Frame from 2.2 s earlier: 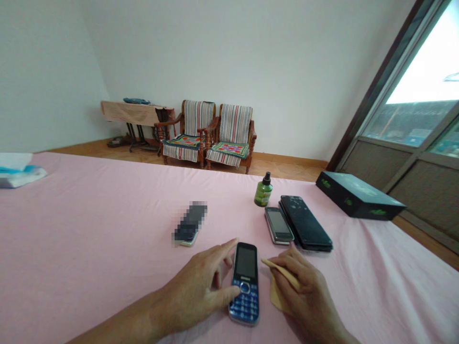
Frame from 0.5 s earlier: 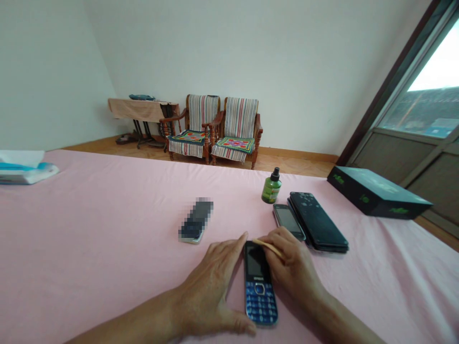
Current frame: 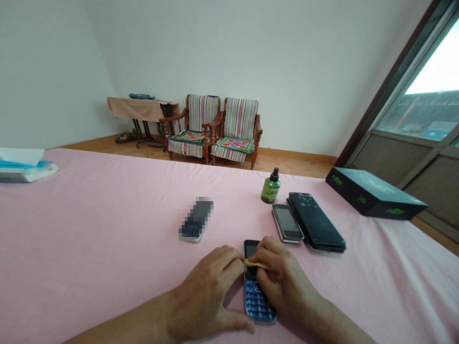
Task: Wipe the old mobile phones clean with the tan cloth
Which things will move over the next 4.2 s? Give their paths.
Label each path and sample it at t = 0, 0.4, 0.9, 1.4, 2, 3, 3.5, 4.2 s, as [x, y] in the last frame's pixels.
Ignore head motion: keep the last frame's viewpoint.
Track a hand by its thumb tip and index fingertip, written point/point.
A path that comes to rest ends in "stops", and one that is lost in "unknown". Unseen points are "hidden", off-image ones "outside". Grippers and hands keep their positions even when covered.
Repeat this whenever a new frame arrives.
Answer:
tan cloth: [257, 265] [252, 257] [254, 266] [254, 268] [266, 250] [260, 246] stops
left hand: [262, 335]/[251, 282] [259, 341]/[253, 288] [259, 331]/[253, 305] [258, 331]/[251, 305] [258, 330]/[251, 304] stops
right hand: [260, 267]/[249, 276] [259, 260]/[245, 266] [259, 267]/[247, 275] [258, 269]/[248, 281] [272, 253]/[261, 258] [263, 246]/[256, 254] [261, 246]/[254, 256] [266, 248]/[255, 256]

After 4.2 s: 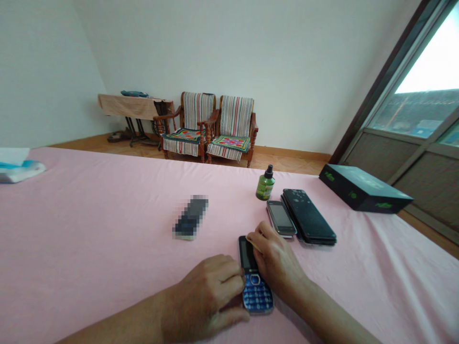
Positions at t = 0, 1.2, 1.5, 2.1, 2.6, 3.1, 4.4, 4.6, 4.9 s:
tan cloth: [253, 244] [254, 242] [259, 242] [248, 252] [266, 280] [263, 244] [234, 250] [241, 239] [253, 241]
left hand: [251, 319]/[245, 299] [251, 319]/[245, 299] [251, 319]/[247, 298] [249, 319]/[246, 296] [247, 320]/[243, 292] [251, 320]/[253, 285] [253, 330]/[249, 296] [252, 326]/[249, 297] [254, 323]/[250, 296]
right hand: [259, 244]/[249, 252] [258, 243]/[247, 249] [261, 241]/[252, 245] [255, 256]/[243, 265] [272, 287]/[255, 303] [264, 244]/[252, 252] [238, 252]/[229, 257] [249, 244]/[238, 252] [258, 245]/[245, 250]

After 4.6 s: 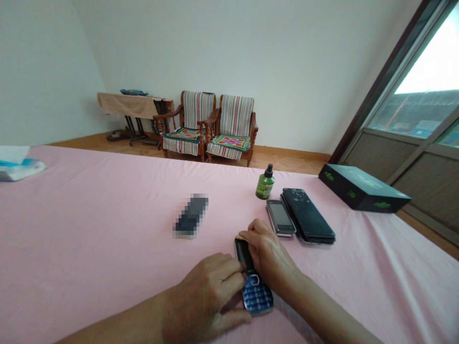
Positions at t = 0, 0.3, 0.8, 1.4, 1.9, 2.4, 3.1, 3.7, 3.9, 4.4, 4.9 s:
blue keypad mobile phone: [253, 275] [253, 275] [248, 264] [249, 264] [244, 249] [250, 263] stops
tan cloth: [242, 238] [254, 240] [258, 241] [267, 278] [269, 257] [260, 261] [259, 265] [258, 266] [245, 266] [240, 274] [241, 277]
left hand: [252, 323]/[249, 294] [254, 320]/[250, 294] [244, 301]/[250, 276] [242, 302]/[249, 274] [236, 278]/[244, 255] [243, 302]/[251, 269] [240, 301]/[249, 270] [242, 303]/[251, 264] [242, 304]/[249, 267] [242, 302]/[247, 270] [244, 303]/[244, 275]
right hand: [250, 243]/[238, 251] [258, 244]/[246, 249] [258, 242]/[248, 242] [276, 284]/[263, 289] [267, 249]/[256, 252] [262, 264]/[257, 275] [265, 270]/[257, 278] [267, 272]/[257, 280] [258, 272]/[246, 278] [253, 279]/[246, 288] [252, 280]/[244, 290]

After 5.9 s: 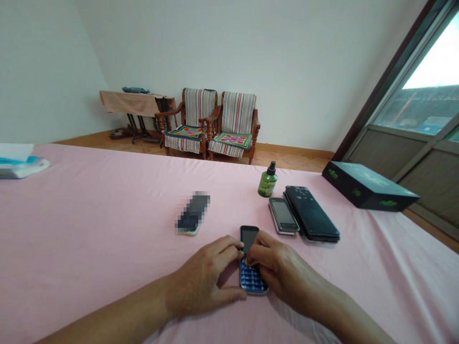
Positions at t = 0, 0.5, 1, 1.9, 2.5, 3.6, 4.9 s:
tan cloth: [250, 263] [254, 272] [259, 262] [261, 260] [262, 273] [259, 257] [255, 274]
right hand: [264, 266]/[253, 275] [264, 270]/[262, 283] [262, 263]/[250, 270] [271, 263]/[261, 272] [273, 277]/[268, 291] [261, 271]/[260, 279] [267, 279]/[255, 290]

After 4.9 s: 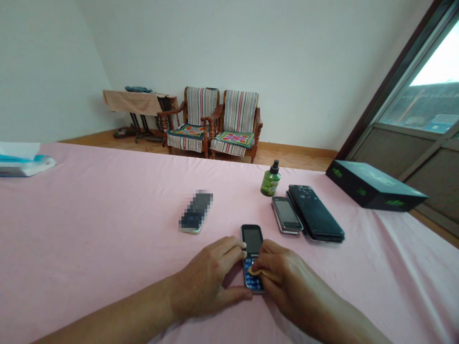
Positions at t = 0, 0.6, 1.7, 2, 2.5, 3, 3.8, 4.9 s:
tan cloth: [259, 272] [276, 268] [255, 276] [261, 275] [279, 267] [277, 268] [264, 274] [283, 260]
left hand: [254, 301]/[252, 266] [254, 303]/[253, 265] [256, 297]/[248, 273] [254, 297]/[252, 272] [256, 303]/[253, 267] [248, 296]/[250, 262] [257, 299]/[251, 267] [254, 292]/[252, 260]
right hand: [271, 278]/[259, 289] [280, 272]/[268, 276] [255, 277]/[245, 287] [261, 275]/[246, 286] [283, 271]/[270, 275] [280, 268]/[271, 274] [266, 277]/[259, 289] [286, 262]/[274, 267]

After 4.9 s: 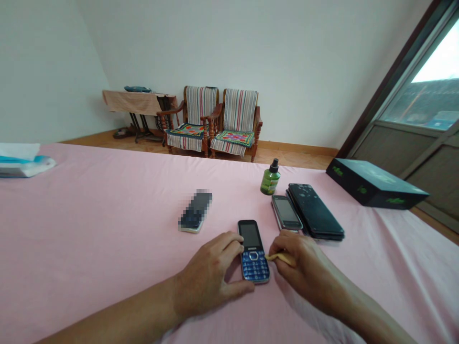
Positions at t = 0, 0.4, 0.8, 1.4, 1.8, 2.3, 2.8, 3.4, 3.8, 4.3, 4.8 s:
tan cloth: [282, 258] [277, 268] [265, 269] [260, 271] [276, 267] [254, 271] [246, 272] [260, 266] [281, 266] [276, 271] [263, 273]
left hand: [253, 290]/[251, 258] [253, 287]/[250, 256] [252, 285]/[251, 255] [253, 283]/[249, 258] [249, 285]/[249, 255] [252, 281]/[249, 258] stops
right hand: [285, 261]/[273, 266] [281, 271]/[266, 274] [268, 274]/[256, 282] [265, 274]/[253, 280] [280, 270]/[271, 273] [253, 269]/[249, 281] [254, 271]/[243, 276] [274, 264]/[265, 276] [279, 265]/[274, 275] [270, 268]/[265, 284] [261, 272]/[260, 289]

